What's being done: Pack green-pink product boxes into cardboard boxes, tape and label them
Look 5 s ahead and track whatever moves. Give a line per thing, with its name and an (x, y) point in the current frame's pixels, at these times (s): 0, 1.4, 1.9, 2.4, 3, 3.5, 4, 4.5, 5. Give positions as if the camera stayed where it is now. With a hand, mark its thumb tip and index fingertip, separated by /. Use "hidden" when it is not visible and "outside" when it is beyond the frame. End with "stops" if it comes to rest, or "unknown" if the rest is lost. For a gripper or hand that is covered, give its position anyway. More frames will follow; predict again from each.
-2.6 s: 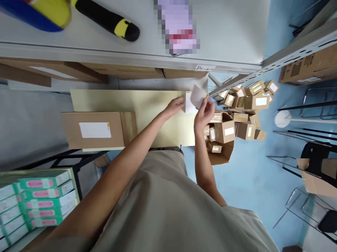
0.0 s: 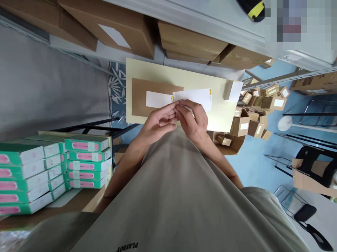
white label with yellow mark: (194, 99) (187, 95) (190, 98) (177, 95) (163, 99) (168, 111) (151, 103) (157, 97) (152, 101)
left hand: (181, 127)/(184, 103) (175, 111)/(174, 96) (171, 105)/(165, 85) (166, 102)/(167, 104) (172, 114)/(172, 113) (174, 118)/(171, 120) (163, 118)/(161, 118) (92, 88)/(91, 98) unknown
right hand: (176, 111)/(172, 107) (220, 102)/(214, 105) (208, 109)/(205, 105) (176, 117)/(172, 115) (175, 116)/(170, 110) (174, 116)/(170, 113) (163, 123)/(160, 118) (173, 100)/(174, 104) (162, 103)/(165, 107)

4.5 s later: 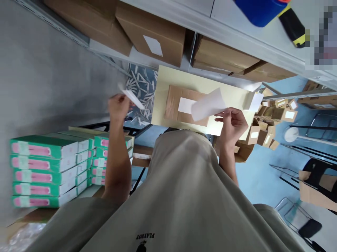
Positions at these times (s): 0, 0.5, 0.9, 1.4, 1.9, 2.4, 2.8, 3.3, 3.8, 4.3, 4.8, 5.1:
white label with yellow mark: (208, 105) (205, 108) (210, 110) (230, 114) (254, 112) (267, 112) (269, 114) (250, 110) (266, 112) (240, 111) (232, 108) (231, 111)
right hand: (227, 109)/(223, 112) (218, 111)/(215, 114) (221, 117)/(217, 116) (240, 120)/(235, 117) (267, 121)/(259, 116) (271, 122)/(269, 116) (278, 129)/(284, 123) (243, 129)/(243, 123) (273, 125)/(271, 117) (232, 132)/(228, 131) (237, 118)/(230, 119) (238, 119)/(229, 119)

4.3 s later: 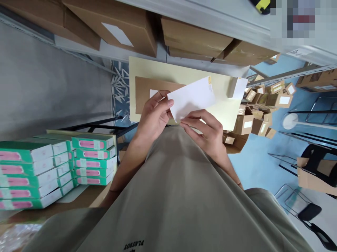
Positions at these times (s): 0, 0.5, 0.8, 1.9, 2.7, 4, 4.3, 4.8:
white label with yellow mark: (191, 99) (183, 97) (183, 100) (163, 119) (168, 100) stops
taped cardboard box with white label: (157, 93) (157, 93) (157, 93) (157, 93) (157, 93) (157, 93) (157, 93) (160, 101)
left hand: (177, 101)/(170, 96) (164, 103)/(159, 100) (166, 106)/(161, 104) (138, 121)/(136, 120) (151, 94)/(152, 96) (152, 95)/(152, 96) (150, 96)/(148, 87) (148, 103)/(139, 89)
right hand: (184, 124)/(179, 123) (193, 108)/(188, 110) (189, 108)/(186, 109) (168, 119)/(170, 118) (176, 103)/(176, 106) (164, 102)/(171, 93) (142, 110)/(151, 94) (179, 105)/(196, 101)

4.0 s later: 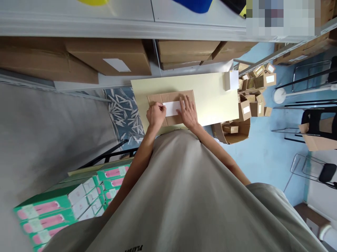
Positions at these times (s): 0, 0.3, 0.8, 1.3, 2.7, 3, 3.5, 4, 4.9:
white label with yellow mark: (173, 108) (177, 108) (174, 108) (192, 103) (249, 117) (249, 117) hidden hidden hidden
taped cardboard box with white label: (172, 109) (172, 109) (173, 110) (198, 108) (245, 117) (245, 117) hidden hidden hidden
left hand: (164, 106)/(164, 107) (162, 108)/(158, 101) (161, 115)/(150, 104) (180, 110)/(177, 113) (243, 119)/(244, 117) (246, 126)/(244, 126) (205, 146)/(201, 143) (135, 234)/(137, 222) (125, 195)/(129, 199)
right hand: (177, 109)/(180, 100) (160, 122)/(162, 106) (190, 108)/(201, 100) (220, 119)/(216, 113) (245, 125)/(240, 126) (253, 123)/(247, 126) (235, 120)/(227, 116) (138, 214)/(138, 202) (91, 190)/(94, 188)

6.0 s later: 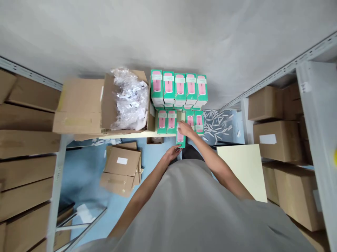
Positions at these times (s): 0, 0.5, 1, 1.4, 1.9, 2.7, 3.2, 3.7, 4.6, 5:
green-pink product box: (181, 137) (197, 157) (229, 169) (264, 191) (275, 192) (271, 173) (283, 180) (285, 183) (286, 187) (282, 187)
left hand: (182, 146)/(179, 145) (191, 164)/(190, 164) (232, 160)/(225, 167) (290, 197)/(285, 188) (308, 196)/(296, 191) (292, 174)/(283, 163) (301, 175)/(292, 165) (294, 185)/(282, 176) (281, 195)/(272, 184) (272, 193)/(265, 180)
right hand: (179, 127)/(177, 122) (204, 154)/(203, 145) (226, 178)/(234, 170) (254, 199)/(251, 189) (268, 197)/(259, 189) (256, 174)/(266, 182) (280, 191)/(273, 182) (287, 202)/(271, 188) (283, 199)/(271, 186) (305, 191)/(313, 188)

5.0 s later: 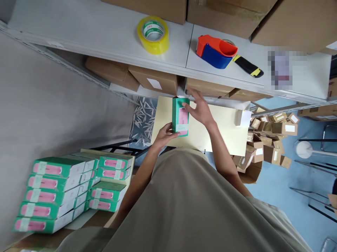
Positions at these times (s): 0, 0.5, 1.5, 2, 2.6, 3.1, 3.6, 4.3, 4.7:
green-pink product box: (181, 116) (182, 119) (188, 120) (189, 122) (189, 124) (188, 122) (191, 124) (170, 125) (165, 125)
left hand: (181, 133)/(178, 124) (179, 134)/(174, 127) (176, 130)/(178, 129) (185, 135)/(180, 129) (179, 135)/(179, 130) (173, 130)/(179, 132) (186, 139)/(181, 132) unknown
right hand: (182, 104)/(185, 88) (185, 106)/(187, 101) (200, 106)/(198, 109) (195, 107)/(194, 108) (193, 107)/(195, 108) (199, 108)/(196, 107) (205, 106)/(196, 108) (170, 133)/(168, 129) (164, 122)/(162, 119)

